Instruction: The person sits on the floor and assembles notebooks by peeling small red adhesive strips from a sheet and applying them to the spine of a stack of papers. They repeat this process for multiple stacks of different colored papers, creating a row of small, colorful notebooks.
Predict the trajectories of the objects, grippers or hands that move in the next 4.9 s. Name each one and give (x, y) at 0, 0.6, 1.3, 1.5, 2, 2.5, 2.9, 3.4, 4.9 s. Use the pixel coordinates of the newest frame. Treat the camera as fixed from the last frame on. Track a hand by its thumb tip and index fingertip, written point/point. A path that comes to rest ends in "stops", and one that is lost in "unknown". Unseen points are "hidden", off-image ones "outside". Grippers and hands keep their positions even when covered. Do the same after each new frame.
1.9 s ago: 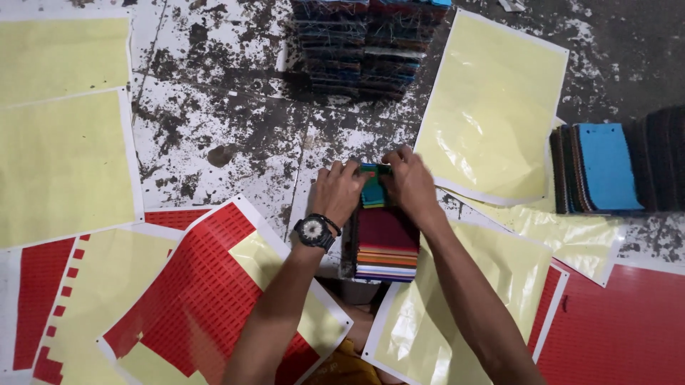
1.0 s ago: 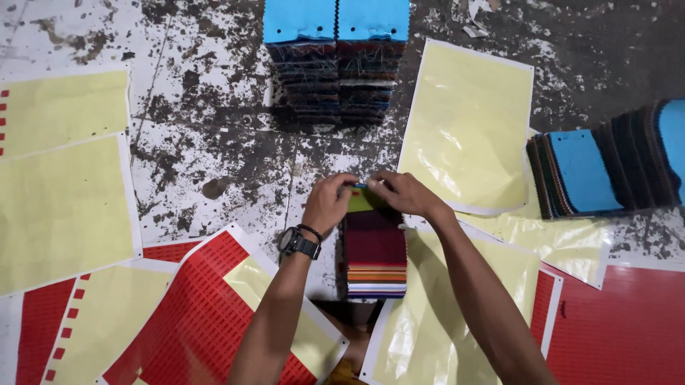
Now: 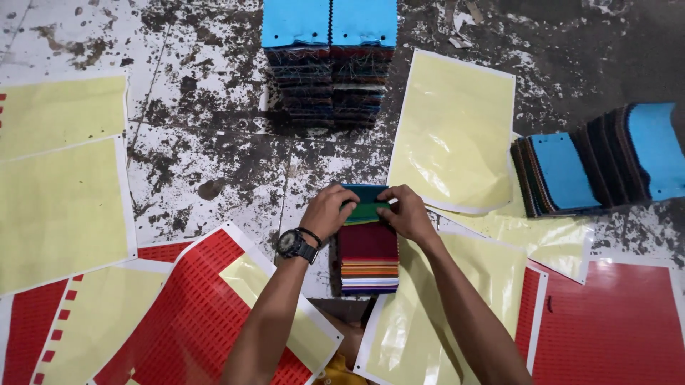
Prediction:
red sticker sheet, partly peeled: (212, 319) (212, 319) (203, 350) (206, 346) (214, 336) (218, 335) (218, 335) (218, 333) (218, 339)
left hand: (352, 202)/(357, 201) (345, 209)/(356, 214) (252, 370)/(254, 352) (292, 381)/(275, 345) (295, 340)/(282, 308) (303, 349)/(304, 339) (317, 357)/(306, 345) (308, 351)/(299, 333) (291, 349)/(265, 327)
right hand: (380, 210)/(381, 198) (377, 214)/(385, 217) outside/(293, 341) (313, 353)/(306, 320) (309, 354)/(323, 325) (316, 344)/(324, 328) (319, 352)/(320, 346) (314, 341)/(318, 332) (303, 332)/(309, 322)

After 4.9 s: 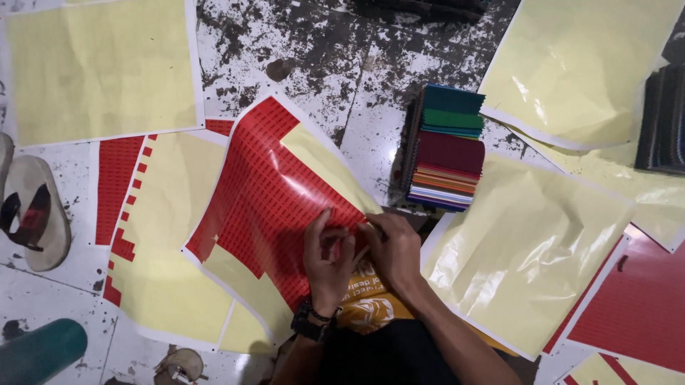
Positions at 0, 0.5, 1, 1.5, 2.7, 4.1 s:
left hand: (348, 236)/(326, 210) (349, 230)/(325, 206) (326, 229)/(299, 210) (287, 227)/(274, 198) (429, 173)/(457, 183) (415, 101)/(425, 98)
right hand: (360, 225)/(366, 217) (362, 230)/(368, 212) (352, 227)/(359, 223) (346, 222)/(358, 209) (469, 195)/(466, 185) (435, 101)/(435, 104)

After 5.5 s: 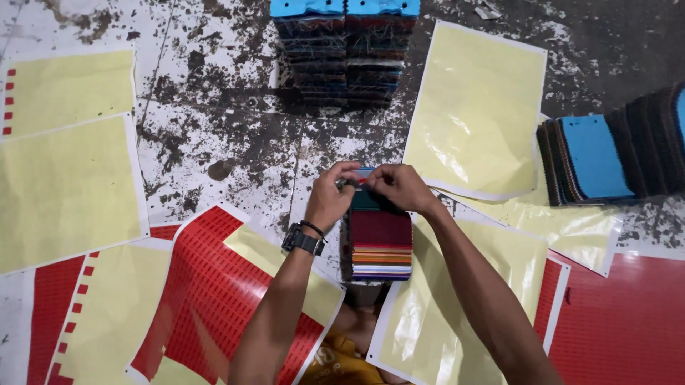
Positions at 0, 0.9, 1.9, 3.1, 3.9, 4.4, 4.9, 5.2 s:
small red sticker: hidden hidden hidden (349, 181) (360, 179) (366, 177) hidden hidden
small red sticker: hidden hidden hidden hidden hidden hidden (336, 191) (358, 191)
small red sticker: hidden hidden hidden hidden hidden hidden (332, 202) (352, 201)
left hand: (347, 191)/(361, 168) (348, 186)/(358, 178) (338, 183)/(350, 166) (339, 182)/(344, 158) (341, 188)/(353, 182) (350, 182)/(356, 184) (345, 165)/(354, 150) (368, 160)/(375, 151)
right hand: (371, 184)/(368, 182) (374, 180)/(374, 172) (366, 184)/(365, 183) (374, 200)/(374, 189) (365, 178)/(366, 180) (376, 181)/(377, 170) (367, 202)/(361, 191) (360, 193)/(357, 192)

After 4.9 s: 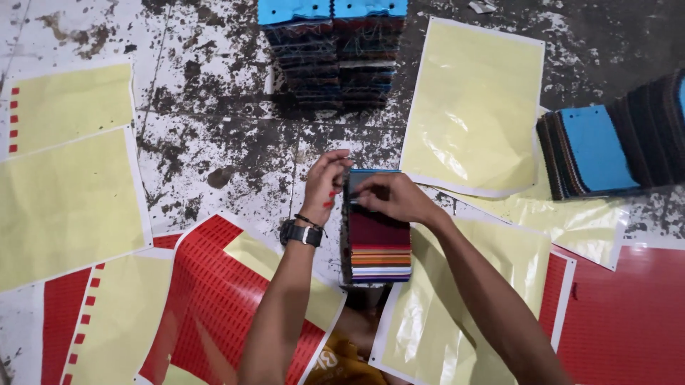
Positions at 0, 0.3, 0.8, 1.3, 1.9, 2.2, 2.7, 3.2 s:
small red sticker: (332, 194) (353, 193) (358, 180) (361, 181) hidden hidden hidden hidden
small red sticker: (327, 204) (347, 203) hidden hidden (332, 204) (354, 195) (358, 179) hidden
left hand: (339, 167)/(347, 152) (361, 161)/(368, 152) (336, 184)/(342, 182) (346, 187)/(351, 186) (338, 169)/(347, 155) (358, 158)/(369, 151) (328, 177)/(338, 171) (343, 184)/(355, 183)
right hand: (361, 204)/(355, 193) (354, 195)/(352, 193) (363, 179)/(364, 182) (370, 185)/(370, 169) (369, 204)/(367, 193) (357, 197)/(354, 195) (361, 181)/(360, 181) (363, 182)/(363, 182)

